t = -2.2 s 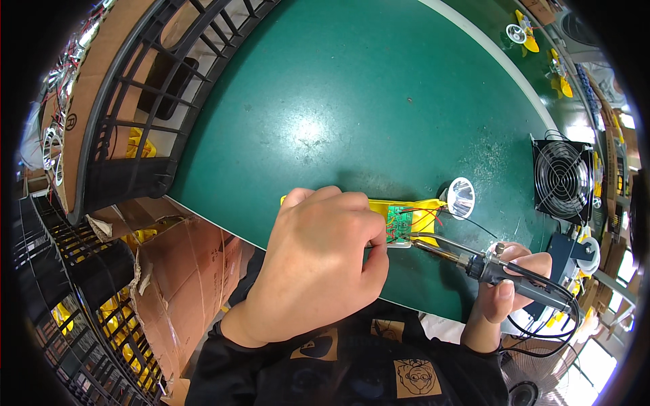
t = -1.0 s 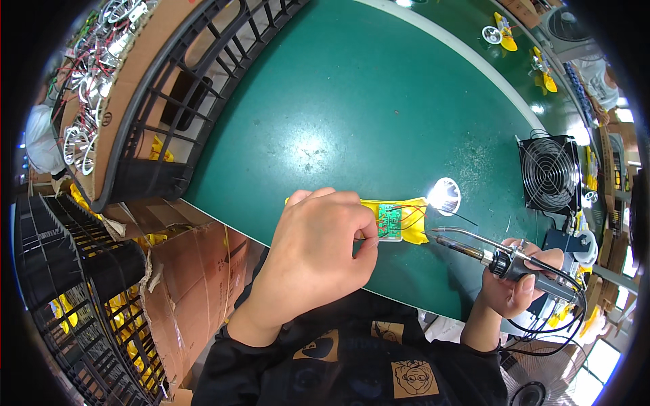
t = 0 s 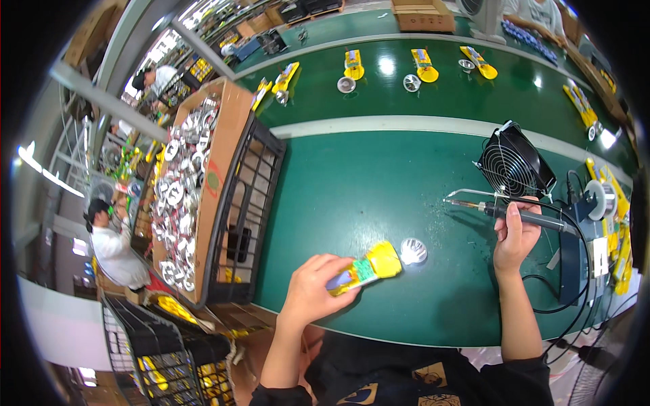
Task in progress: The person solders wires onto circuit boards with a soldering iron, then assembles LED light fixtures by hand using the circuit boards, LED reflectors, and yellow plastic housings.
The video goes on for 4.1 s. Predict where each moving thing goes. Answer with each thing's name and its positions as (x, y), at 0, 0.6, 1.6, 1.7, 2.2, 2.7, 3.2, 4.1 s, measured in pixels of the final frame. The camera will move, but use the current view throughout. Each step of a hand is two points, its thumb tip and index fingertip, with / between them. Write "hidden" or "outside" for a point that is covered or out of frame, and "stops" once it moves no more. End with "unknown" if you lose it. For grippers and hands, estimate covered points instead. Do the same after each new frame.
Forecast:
soldering iron with solder feeder: (500, 210) (498, 232) (516, 210) (514, 205) (501, 217) (502, 226) (502, 242) (441, 286)
yellow LED fixture with reflector: (356, 272) (319, 94) (306, 99) stops
yellow LED fixture with reflector: (285, 77) (285, 77) (341, 95) (361, 143) (363, 295) (364, 286) stops
left hand: (352, 285)/(348, 259) (326, 92)/(308, 92) (321, 94)/(336, 84) (342, 128)/(361, 124) (354, 292)/(379, 295) (357, 304)/(353, 279) (362, 294)/(361, 290) (368, 301)/(362, 301)
right hand: (513, 205)/(514, 204) (503, 234)/(506, 231) (522, 207)/(523, 208) (520, 202)/(522, 201) (508, 212)/(512, 208) (513, 216)/(516, 215) (516, 233)/(518, 229) (444, 288)/(459, 270)

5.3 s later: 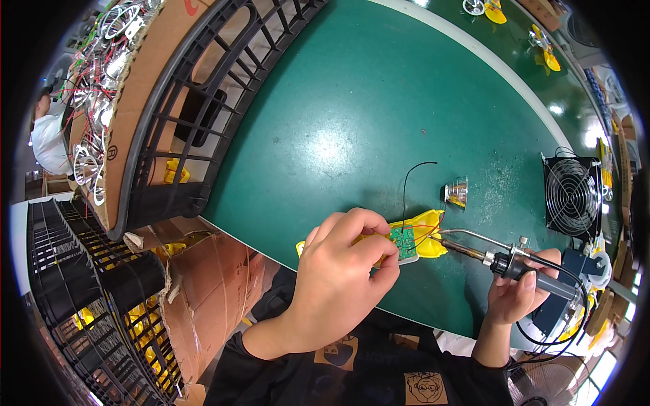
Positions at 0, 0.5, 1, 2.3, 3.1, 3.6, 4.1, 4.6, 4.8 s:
soldering iron with solder feeder: (512, 268) (513, 264) (502, 276) (506, 269) (493, 269) (495, 268) (507, 269) (518, 265) (513, 268)
left hand: (384, 255)/(386, 250) (389, 254)/(382, 250) (359, 251)/(358, 244) (377, 261)/(376, 263) (377, 261)/(376, 262) (377, 263)/(376, 261) (375, 261)/(374, 260) (373, 256)/(374, 255) (369, 257)/(369, 258)
right hand: (533, 274)/(530, 256) (532, 271)/(531, 258) (514, 279)/(521, 263) (520, 270)/(524, 259) (509, 269)/(514, 256) (511, 266)/(515, 254) (523, 269)/(525, 258) (535, 270)/(534, 254) (532, 270)/(532, 257)

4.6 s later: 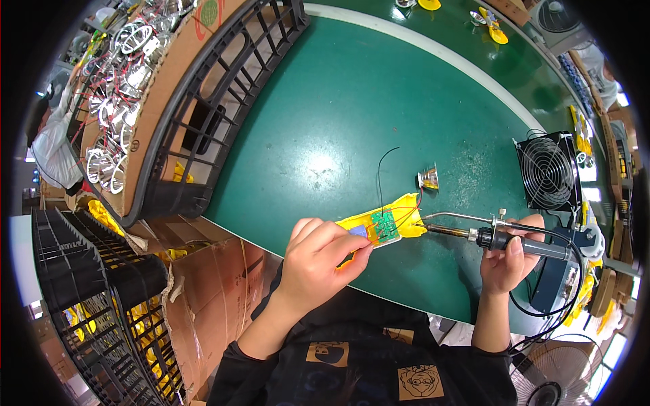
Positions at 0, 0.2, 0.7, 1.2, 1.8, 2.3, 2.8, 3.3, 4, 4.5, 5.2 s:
soldering iron with solder feeder: (499, 240) (495, 243) (524, 233) (479, 228) (497, 220) (512, 208) (531, 200) (540, 209) (544, 211) (542, 224) (462, 254)
yellow LED fixture with reflector: (370, 226) (365, 230) (357, 226) outside outside stops
yellow LED fixture with reflector: outside outside outside outside outside outside (407, 229) (409, 226) (369, 245) (355, 238) (353, 235)
left hand: (362, 246)/(362, 243) (358, 248)/(358, 247) (347, 240)/(344, 210) outside outside outside (380, 220)/(397, 225) (376, 237)/(373, 199) (358, 242)/(361, 239) (359, 247)/(359, 244) (360, 252)/(357, 250)
right hand: (515, 240)/(514, 228) (513, 241)/(513, 232) (543, 236)/(536, 228) (482, 238)/(485, 229) (507, 233)/(505, 224) (520, 214)/(520, 214) (543, 198)/(540, 197) (552, 208)/(549, 207) (557, 210)/(552, 211) (560, 227)/(559, 219) (479, 253)/(484, 243)

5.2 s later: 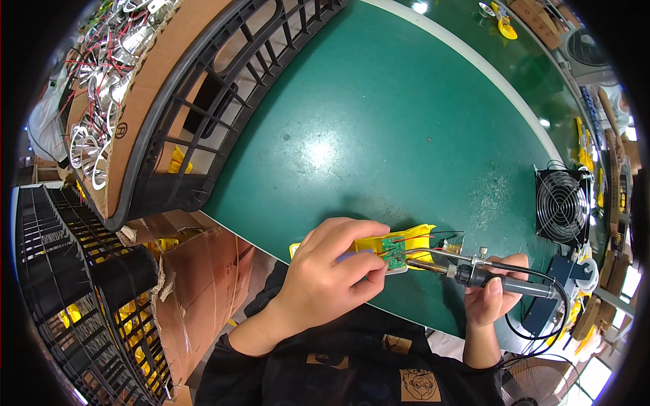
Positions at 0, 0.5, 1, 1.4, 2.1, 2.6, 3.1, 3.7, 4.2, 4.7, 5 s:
soldering iron with solder feeder: (476, 277) (476, 276) (474, 276) (475, 276) (500, 273) (507, 270) (530, 253) stops
yellow LED fixture with reflector: (374, 249) (372, 249) (373, 249) (372, 247) (378, 251) (382, 257) (392, 288) (373, 261) (367, 261) stops
left hand: (374, 264)/(374, 263) (373, 263)/(374, 261) (373, 264)/(374, 262) (372, 263)/(374, 262) (373, 259)/(373, 257) (374, 254)/(374, 253) (326, 264)/(329, 258) (333, 261)/(341, 250) (288, 261)/(294, 246) (315, 264)/(316, 247) (312, 263)/(305, 250)
right hand: (495, 280)/(498, 268) (495, 280)/(497, 263) (495, 279)/(496, 263) (494, 279)/(497, 266) (520, 279)/(518, 263) (525, 274)/(525, 264) (547, 257)/(545, 252) stops

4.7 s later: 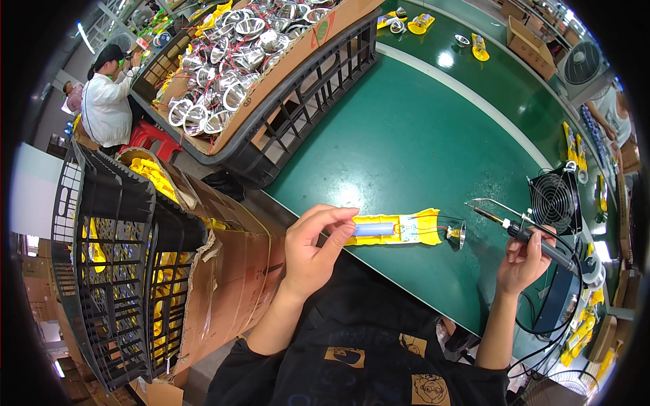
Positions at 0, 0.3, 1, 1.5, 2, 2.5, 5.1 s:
soldering iron with solder feeder: (523, 233) (522, 234) (523, 234) (522, 241) (487, 264) (488, 258) (492, 251)
left hand: (352, 227)/(353, 214) (350, 226)/(345, 216) (345, 222)/(346, 208) (368, 238)/(363, 232) (381, 252)/(384, 244) (388, 252)/(387, 246) (388, 247)/(389, 241)
right hand: (538, 231)/(539, 229) (537, 232)/(538, 230) (537, 233)/(537, 231) (538, 238)/(538, 236) (498, 262)/(505, 255) (500, 258)/(506, 251) (505, 250)/(506, 244)

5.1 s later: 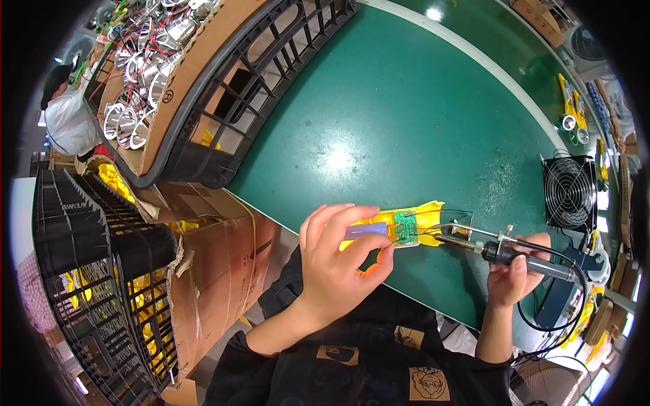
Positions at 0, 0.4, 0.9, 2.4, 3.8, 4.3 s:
soldering iron with solder feeder: (503, 255) (508, 251) (508, 244) (520, 228) (554, 215) (562, 212)
yellow LED fixture with reflector: (387, 227) (388, 227) (386, 228) (454, 2) (468, 4) (468, 4)
yellow LED fixture with reflector: outside outside outside outside (485, 181) (480, 238)
left hand: (379, 247)/(380, 243) (380, 246)/(379, 241) (378, 241)/(376, 239) (447, 18)/(424, 3) (424, 166)/(435, 170) (423, 213)/(413, 169)
right hand: (518, 259)/(519, 244) (528, 255)/(527, 241) (526, 244)/(526, 235) (520, 234)/(522, 232) (559, 211)/(558, 211) (572, 213)/(569, 213)

